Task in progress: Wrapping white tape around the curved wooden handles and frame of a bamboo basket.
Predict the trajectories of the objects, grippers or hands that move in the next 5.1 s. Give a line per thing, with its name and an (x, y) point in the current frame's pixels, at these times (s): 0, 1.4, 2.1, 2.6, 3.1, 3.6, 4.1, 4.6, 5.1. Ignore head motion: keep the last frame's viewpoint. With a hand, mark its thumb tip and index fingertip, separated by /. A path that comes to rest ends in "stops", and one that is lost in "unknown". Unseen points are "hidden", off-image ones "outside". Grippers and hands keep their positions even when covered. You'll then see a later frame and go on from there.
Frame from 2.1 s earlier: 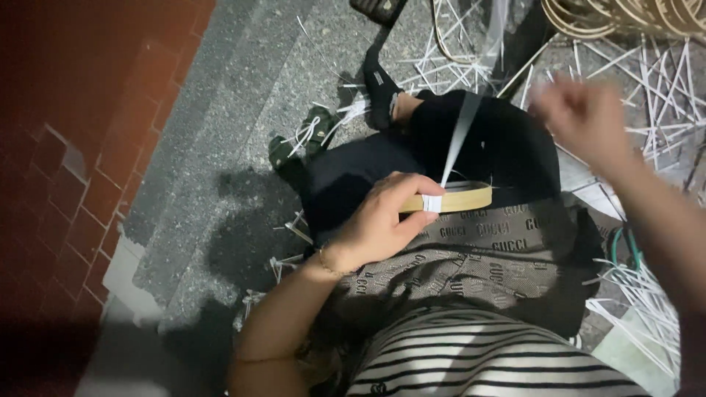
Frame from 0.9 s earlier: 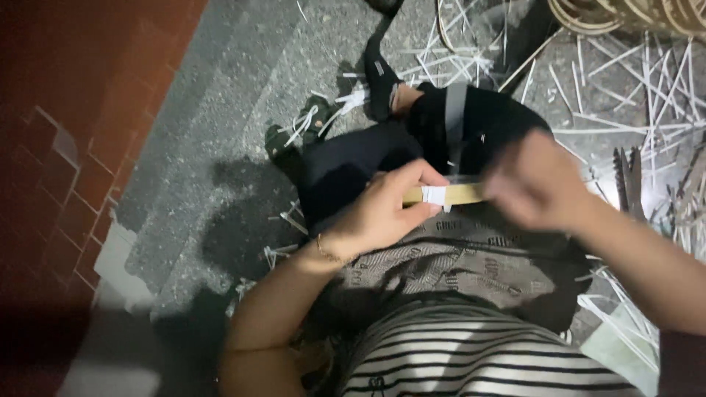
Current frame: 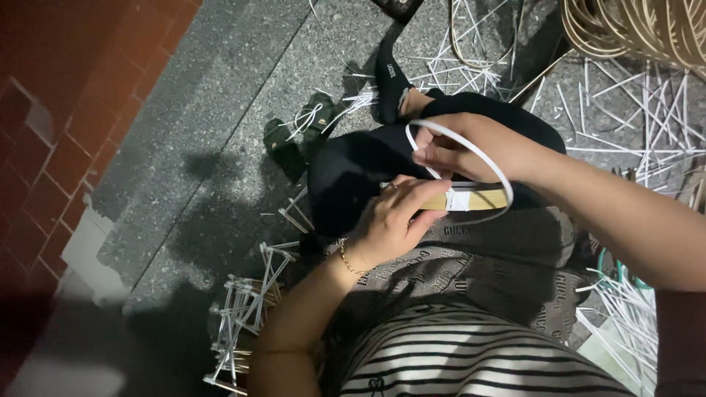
curved bamboo handle frame: (474, 200) (474, 199) (475, 199) (475, 194) (473, 207) (465, 207) (453, 208) (450, 208) (459, 194)
white tape strip: (469, 146) (539, 247) (476, 125) (513, 246) outside (678, 150) (687, 134) (542, 57) (436, 122)
left hand: (439, 213)/(445, 184) (448, 208)/(461, 189) (456, 209)/(461, 189) (460, 208)/(468, 183) (459, 218)/(457, 195) (473, 221)/(453, 192) (473, 222)/(452, 193) (471, 218)/(448, 190) (457, 193)/(437, 170)
right hand: (419, 155)/(424, 163) (498, 209)/(500, 208) (510, 172)/(521, 176) (510, 201)/(508, 196) outside (494, 183)/(484, 175) (476, 196)/(472, 177) (464, 197)/(456, 176) (471, 236)/(459, 227)

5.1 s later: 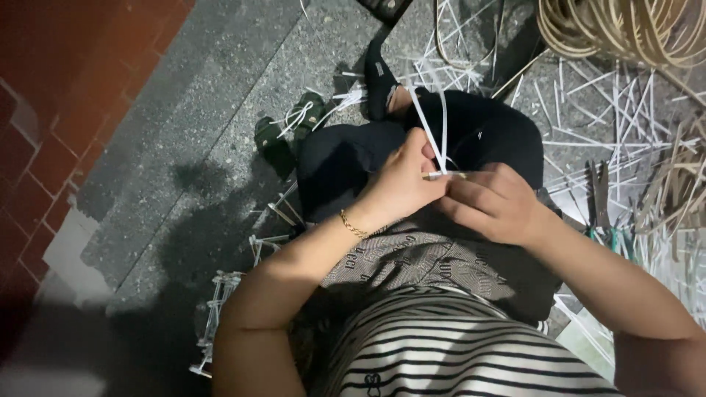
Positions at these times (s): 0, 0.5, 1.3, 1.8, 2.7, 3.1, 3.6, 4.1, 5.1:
curved bamboo handle frame: (452, 176) (460, 174) (428, 122) (486, 177) (396, 103) (458, 137) (443, 138) (467, 145) (471, 153)
white tape strip: (430, 105) (422, 274) (529, 129) (607, 181) (389, 13) (434, 113) (515, 108) (490, 222) (498, 196)
left hand: (449, 177)/(430, 155) (445, 164)/(426, 145) (476, 161)/(465, 143) (468, 196)/(476, 159) (353, 129)/(359, 128) (410, 170)/(416, 166) (417, 175)/(422, 171) (436, 186)/(440, 182) (444, 187)/(448, 183)
right hand: (464, 216)/(453, 206) (511, 195)/(518, 174) (503, 139)/(502, 123) (552, 181)/(528, 179) (514, 183)/(502, 167) (440, 175)/(433, 159) (611, 158)/(598, 155) (450, 214)/(449, 200) (453, 199)/(454, 192)

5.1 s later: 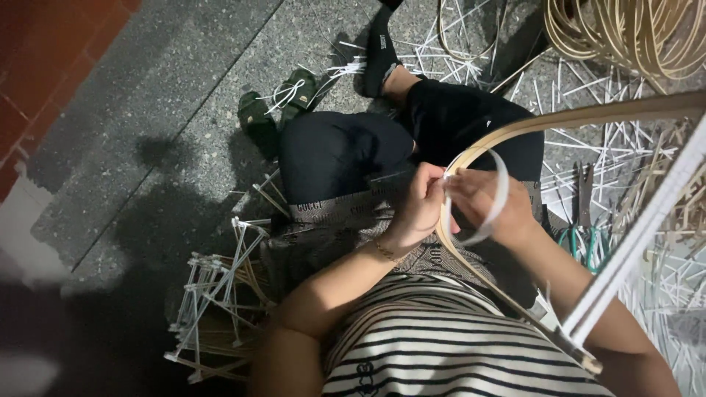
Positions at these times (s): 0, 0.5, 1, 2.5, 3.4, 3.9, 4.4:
curved bamboo handle frame: (477, 150) (477, 153) (476, 152) (479, 153) (456, 139) (457, 139) (470, 141)
white tape strip: (500, 196) (482, 199) (501, 167) (462, 176) (503, 138) (518, 161) (482, 133)
left hand: (445, 181)/(449, 177) (444, 180)/(446, 179) (443, 180)/(447, 179) (443, 178)/(443, 176) (427, 164)/(430, 160) stops
right hand: (455, 194)/(459, 187) (458, 197)/(449, 185) (456, 190)/(454, 170) (483, 176)/(477, 185) (496, 178)/(487, 177) (586, 182)/(580, 180) (451, 167)/(450, 160)

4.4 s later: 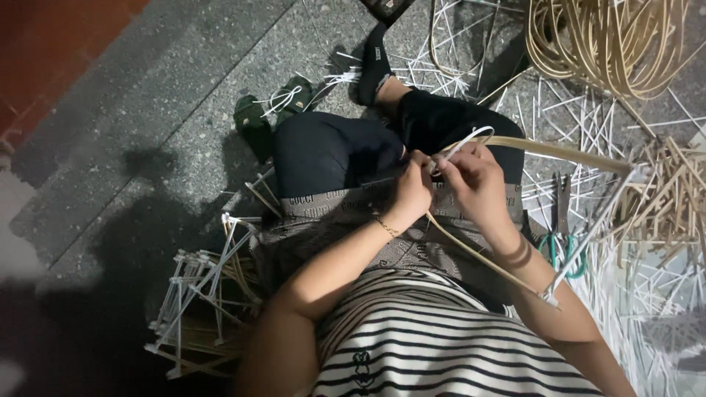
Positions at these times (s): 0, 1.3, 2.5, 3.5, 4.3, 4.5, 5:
curved bamboo handle frame: (463, 143) (440, 171) (426, 234) (581, 194) (563, 179) (543, 159) (523, 132)
white tape strip: (474, 135) (479, 179) (479, 235) (592, 241) hidden hidden hidden
green-handled scissors: (560, 226) (560, 226) (560, 226) (558, 306) (578, 321) (579, 337) (605, 339)
left hand: (426, 166)/(427, 161) (433, 178)/(434, 175) (465, 204)/(466, 210) (568, 201)/(573, 205) (550, 190)/(555, 191) (529, 169)/(534, 168) (508, 139)/(515, 145)
right hand: (444, 165)/(443, 159) (483, 169)/(484, 173) (512, 237)/(515, 240) (527, 322)/(551, 293) (543, 317)/(570, 313) (541, 366)/(570, 364) outside

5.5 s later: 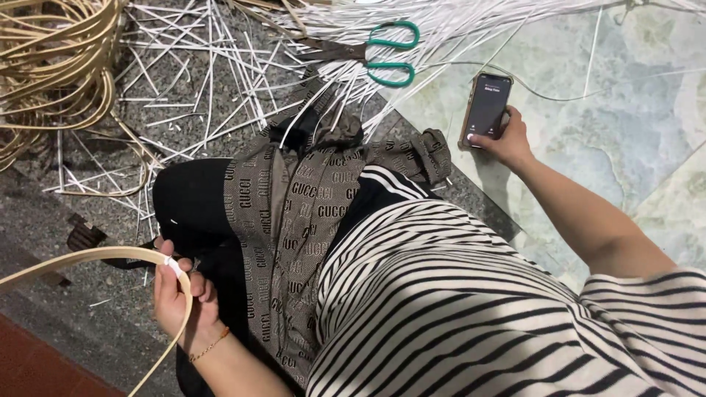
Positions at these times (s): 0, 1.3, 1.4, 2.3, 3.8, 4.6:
curved bamboo handle frame: (143, 255) (170, 293) (160, 317) (159, 325) (151, 335) (181, 328)
smartphone: (487, 110) (388, 212) hidden hidden hidden hidden
white tape strip: hidden hidden hidden (97, 110) (145, 255) (248, 297)
left hand: (158, 269)/(162, 244) (192, 335)/(170, 337) (180, 360)/(155, 358) (173, 339)/(132, 346) (195, 314)/(192, 314) (193, 329)/(177, 333)
right hand: (475, 141)/(508, 107) (261, 82)/(254, 58) (220, 86)/(216, 74) (101, 114)/(107, 114) (193, 282)/(194, 282) (207, 313)/(201, 317)

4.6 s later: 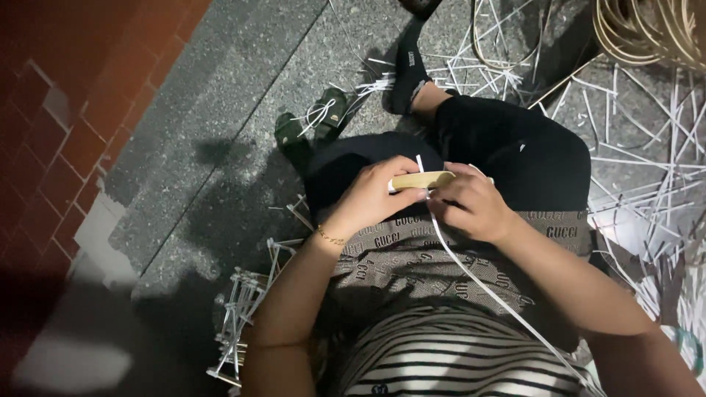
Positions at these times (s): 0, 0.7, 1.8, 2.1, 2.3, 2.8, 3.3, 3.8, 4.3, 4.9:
curved bamboo handle frame: (419, 180) (448, 182) (438, 183) (442, 183) (433, 179) (438, 184) (434, 175) (441, 186) (380, 72) (444, 151)
white tape strip: (485, 287) (429, 119) (435, 152) (399, 109) (437, 191) (457, 129) (447, 187) (436, 118) (336, 106) (475, 154)
left hand: (421, 197)/(413, 174) (425, 189)/(428, 175) (420, 194)/(424, 178) (424, 195)/(428, 176) (419, 188)/(423, 171) (424, 194)/(425, 178) (420, 186)/(424, 170) (425, 194)/(424, 178) (370, 139)/(375, 129) (416, 173)/(433, 189)
right hand: (436, 210)/(439, 210) (426, 151)/(433, 154) (430, 158)/(435, 168) (417, 159)/(432, 173) (445, 176)/(450, 175) (433, 165)/(440, 168) (448, 189)/(441, 180) (428, 151)/(433, 162) (599, 95)/(588, 104) (475, 180)/(465, 173)

